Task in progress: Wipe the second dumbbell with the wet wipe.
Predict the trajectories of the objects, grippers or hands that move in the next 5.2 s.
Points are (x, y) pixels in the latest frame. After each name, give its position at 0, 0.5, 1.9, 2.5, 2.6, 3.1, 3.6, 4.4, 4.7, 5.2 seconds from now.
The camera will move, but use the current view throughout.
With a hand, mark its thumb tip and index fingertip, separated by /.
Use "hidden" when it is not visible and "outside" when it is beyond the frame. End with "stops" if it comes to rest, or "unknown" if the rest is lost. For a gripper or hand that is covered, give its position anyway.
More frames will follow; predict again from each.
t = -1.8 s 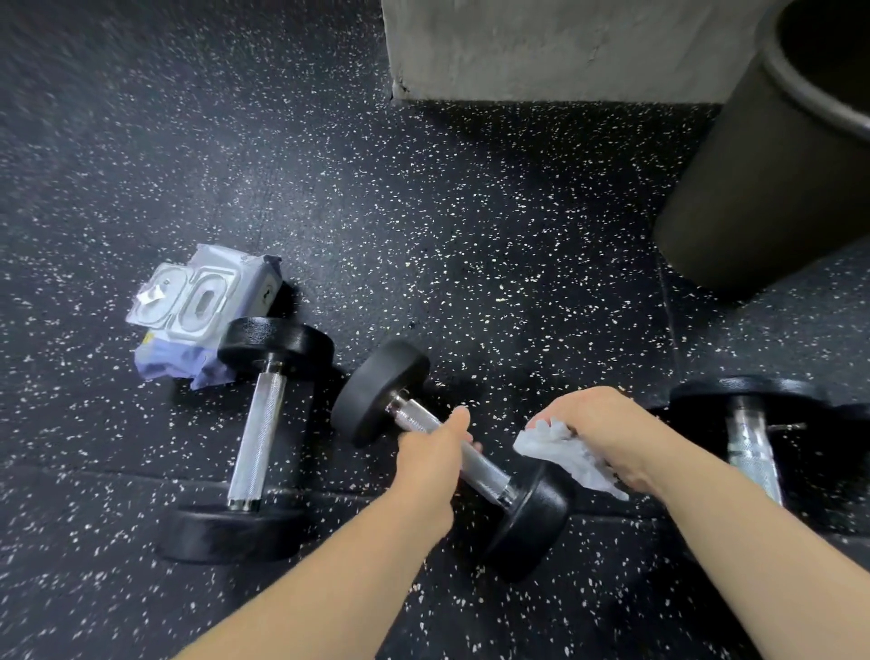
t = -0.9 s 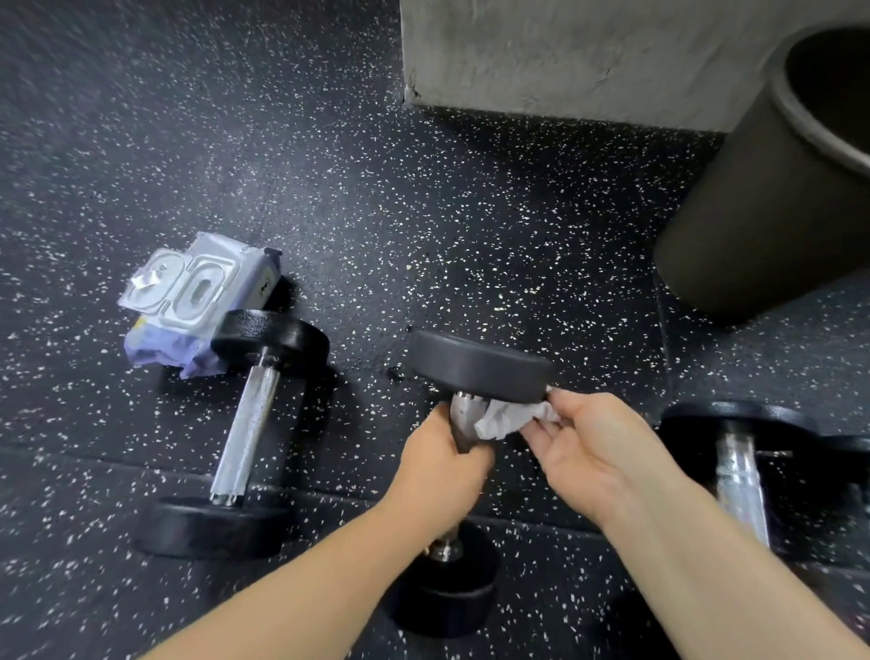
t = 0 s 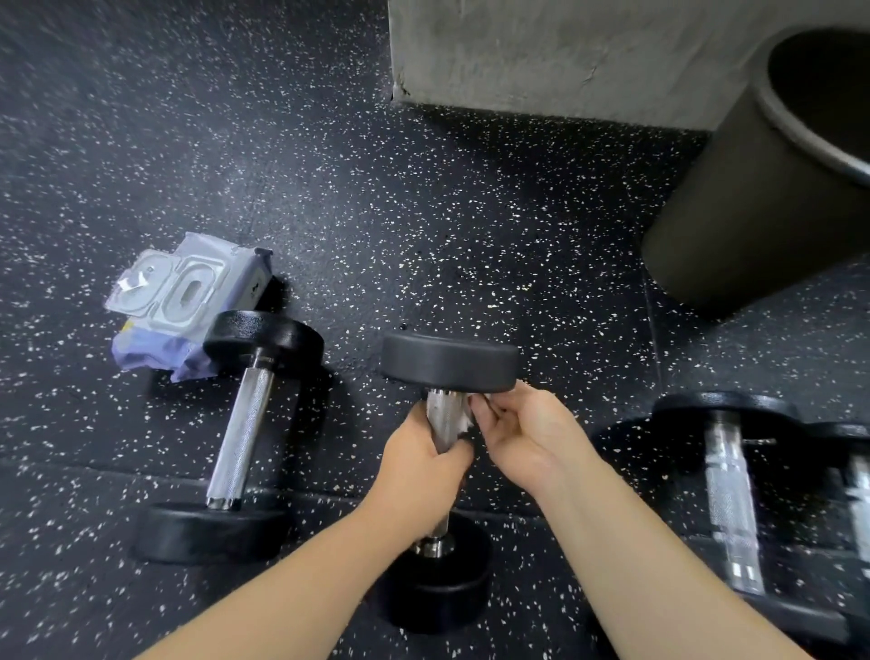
black dumbbell with thick round heads: (442, 465) (447, 467) (454, 443) (435, 445) (434, 443) (426, 431) (405, 447) (458, 448) (422, 448) (422, 445)
white wet wipe: (469, 415) (479, 421) hidden hidden (516, 378) (498, 362) hidden hidden hidden (554, 357)
left hand: (462, 442)/(460, 425) (468, 449)/(469, 427) (498, 427)/(472, 402) (475, 425)/(451, 428) (466, 425)/(452, 429) (462, 425)/(437, 396) (432, 440)/(416, 437) (500, 447)/(480, 419) (461, 424)/(436, 435) (458, 426)/(433, 426)
right hand: (475, 398)/(474, 364) (492, 407)/(488, 365) (548, 332)/(497, 328) (538, 318)/(464, 331) (553, 320)/(473, 332) (546, 315)/(471, 321) (527, 337)/(450, 343) (591, 334)/(504, 344) (552, 314)/(454, 329) (564, 383)/(551, 327)

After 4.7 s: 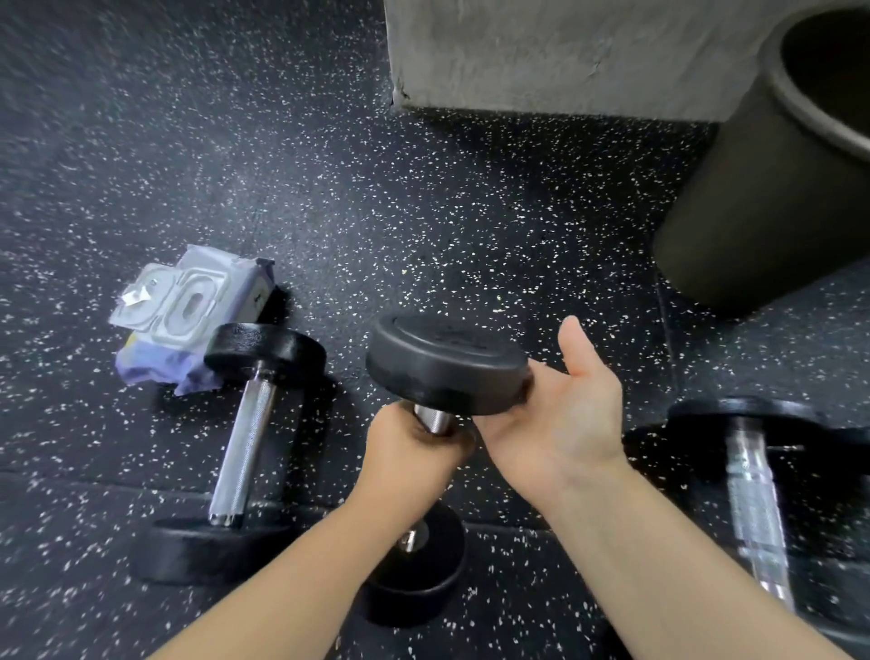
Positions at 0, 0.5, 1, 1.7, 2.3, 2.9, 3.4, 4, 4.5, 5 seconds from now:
black dumbbell with thick round heads: (427, 460) (427, 457) (448, 458) (415, 454) (413, 450) (412, 451) (444, 456) (462, 464) (470, 463) (477, 484)
white wet wipe: hidden (563, 364) (554, 364) (469, 355) (455, 352) (488, 344) (450, 340) (469, 364) (442, 377) (460, 371)
left hand: (467, 435)/(441, 447) (465, 436)/(438, 438) (493, 433)/(461, 440) (451, 414)/(437, 437) (450, 417)/(437, 429) (444, 419)/(427, 426) (487, 417)/(479, 431) (498, 455)/(483, 440) (495, 464)/(484, 470) (500, 489)/(486, 500)
right hand: (559, 319)/(457, 337) (574, 392)/(559, 333) (554, 360)/(549, 319) (468, 366)/(473, 351) (461, 354)/(458, 356) (480, 350)/(475, 348) (471, 374)/(445, 354) (511, 404)/(467, 410) (463, 361)/(431, 383) (471, 359)/(476, 385)

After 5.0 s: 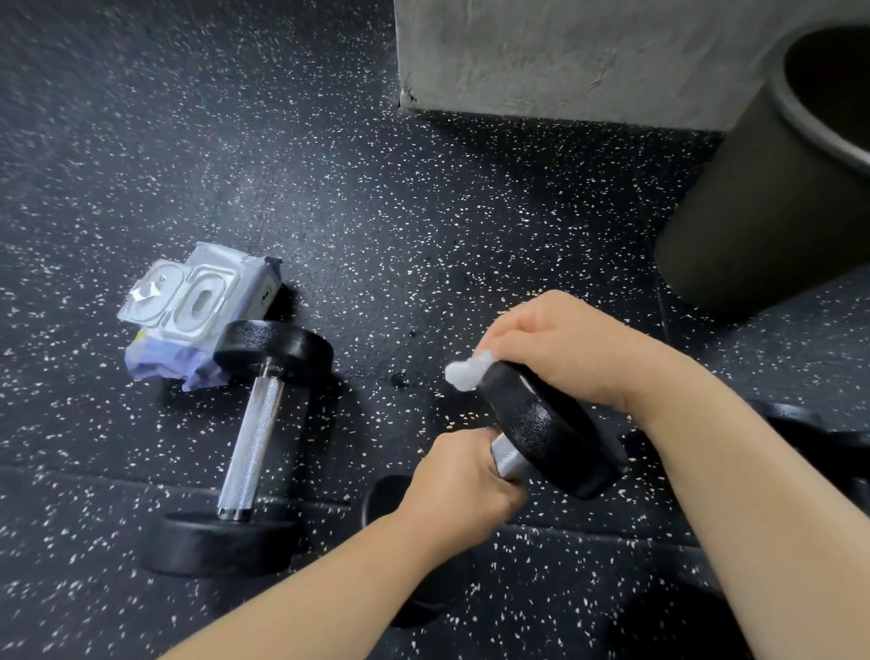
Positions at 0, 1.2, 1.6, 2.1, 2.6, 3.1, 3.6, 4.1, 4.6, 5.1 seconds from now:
black dumbbell with thick round heads: (483, 480) (447, 461) (445, 460) (446, 457) (444, 461) (417, 452) (433, 456) (426, 458) (426, 457) (414, 453)
white wet wipe: (469, 370) (557, 404) (560, 365) (533, 351) (512, 336) (519, 345) (487, 328) (552, 376) (504, 353) (495, 340)
left hand: (504, 486)/(492, 496) (470, 441)/(453, 455) (469, 431)/(454, 442) (470, 431)/(457, 439) (469, 445)/(445, 445) (459, 411)/(431, 428) (477, 423)/(448, 443) (466, 436)/(445, 447) (473, 436)/(453, 445) (469, 420)/(442, 428)
right hand: (479, 359)/(484, 384) (542, 409)/(505, 399) (533, 394)/(517, 391) (532, 354)/(507, 341) (557, 337)/(491, 339) (539, 345)/(482, 323) (544, 317)/(465, 333) (565, 385)/(550, 369) (518, 371)/(496, 373) (506, 360)/(490, 366)

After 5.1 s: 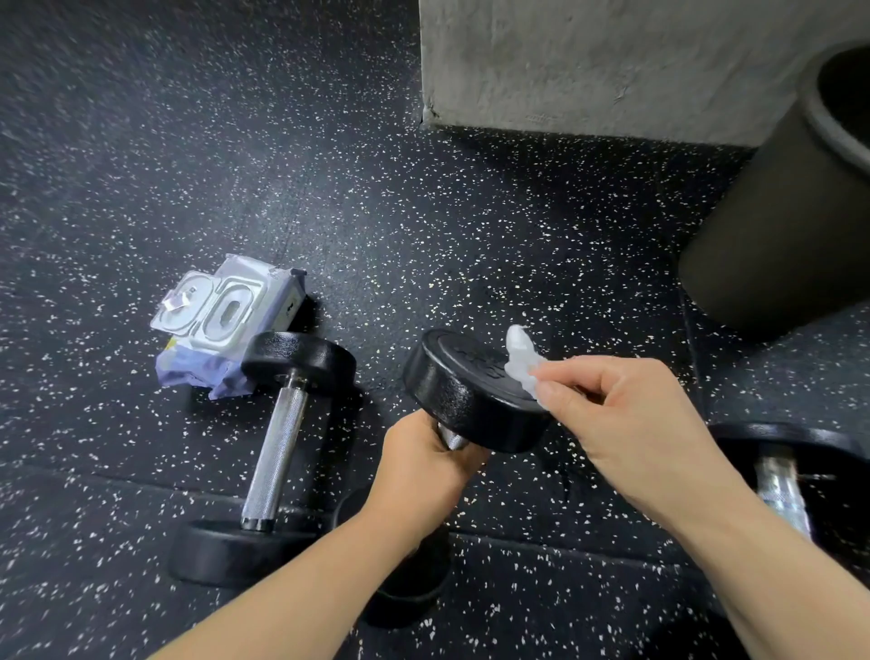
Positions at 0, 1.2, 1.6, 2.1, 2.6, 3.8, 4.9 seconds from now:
black dumbbell with thick round heads: (438, 469) (441, 478) (451, 479) (443, 474) (442, 466) (428, 458) (420, 461)
white wet wipe: (523, 359) (428, 335) (548, 379) (430, 333) (566, 421) (445, 321) (516, 362)
left hand: (493, 438)/(465, 444) (491, 448)/(458, 464) (498, 464)/(463, 479) (488, 450)/(463, 476) (488, 433)/(456, 453) (487, 408)/(467, 419) (474, 407)/(451, 425)
right hand: (535, 380)/(518, 385) (461, 364)/(412, 345) (566, 418)/(517, 404) (472, 348)/(424, 333) (564, 420)/(541, 410) (467, 328)/(437, 338) (513, 383)/(484, 373)

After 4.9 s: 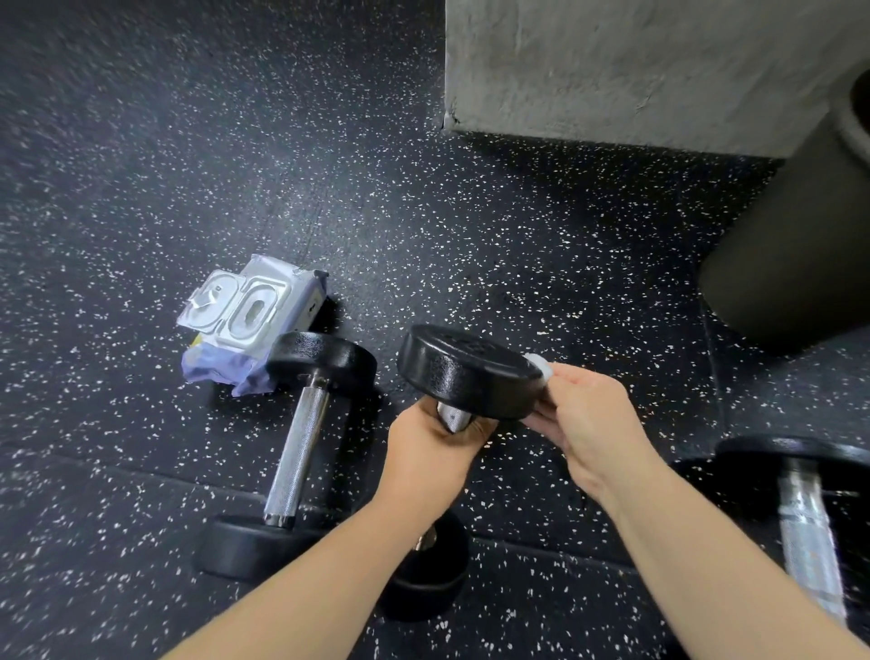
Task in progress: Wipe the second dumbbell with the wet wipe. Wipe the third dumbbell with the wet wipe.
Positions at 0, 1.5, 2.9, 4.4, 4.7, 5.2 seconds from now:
black dumbbell with thick round heads: (444, 463) (427, 469) (423, 462) stops
white wet wipe: (538, 367) (431, 456) (824, 493) (707, 521) (692, 473) (639, 453)
black dumbbell with thin round heads: (810, 547) (810, 547) (864, 579) (710, 534) (700, 530) (639, 513)
left hand: (496, 411)/(474, 429) (427, 459)/(427, 482) outside/(819, 628) (591, 594)/(672, 587) (636, 560)/(679, 520) (572, 564)/(632, 531)
right hand: (535, 389)/(506, 378) (442, 453)/(417, 452) (837, 496)/(862, 538) (726, 531)/(713, 543) (697, 489)/(687, 488) (631, 446)/(630, 458)

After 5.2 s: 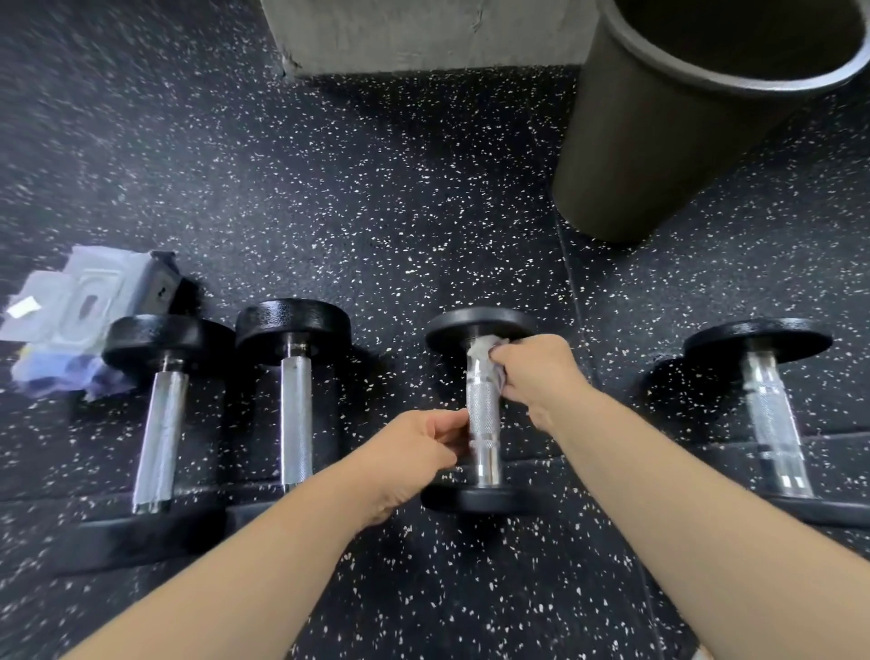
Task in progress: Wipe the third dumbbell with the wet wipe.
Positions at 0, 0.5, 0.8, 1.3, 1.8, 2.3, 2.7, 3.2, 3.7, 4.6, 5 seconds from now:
white wet wipe: (495, 361) (479, 380) (459, 439) (512, 399) (503, 380) (475, 366) (456, 445) (456, 449) (444, 362) (485, 396) (511, 371)
black dumbbell with thin round heads: (484, 411) (461, 411) (436, 411) (501, 413) (502, 413) (468, 411) (461, 411) (448, 409) (448, 411) (456, 412) (457, 409)
left hand: (441, 471)/(489, 429) (481, 510)/(477, 422) (418, 507)/(459, 444) (486, 504)/(526, 443) (468, 493)/(523, 431) (405, 488)/(477, 426) (401, 482)/(428, 395) (376, 473)/(415, 394) (378, 474)/(417, 398) (402, 453)/(422, 392) (473, 392)/(469, 388)
right hand: (488, 356)/(487, 367) (488, 384)/(484, 388) (462, 452)/(449, 459) (514, 416)/(497, 406) (509, 385)/(489, 383) (486, 381)/(472, 365) (487, 450)/(459, 443) (444, 466)/(459, 477) (429, 352)/(426, 355) (464, 373)/(457, 384) (506, 363)/(490, 371)

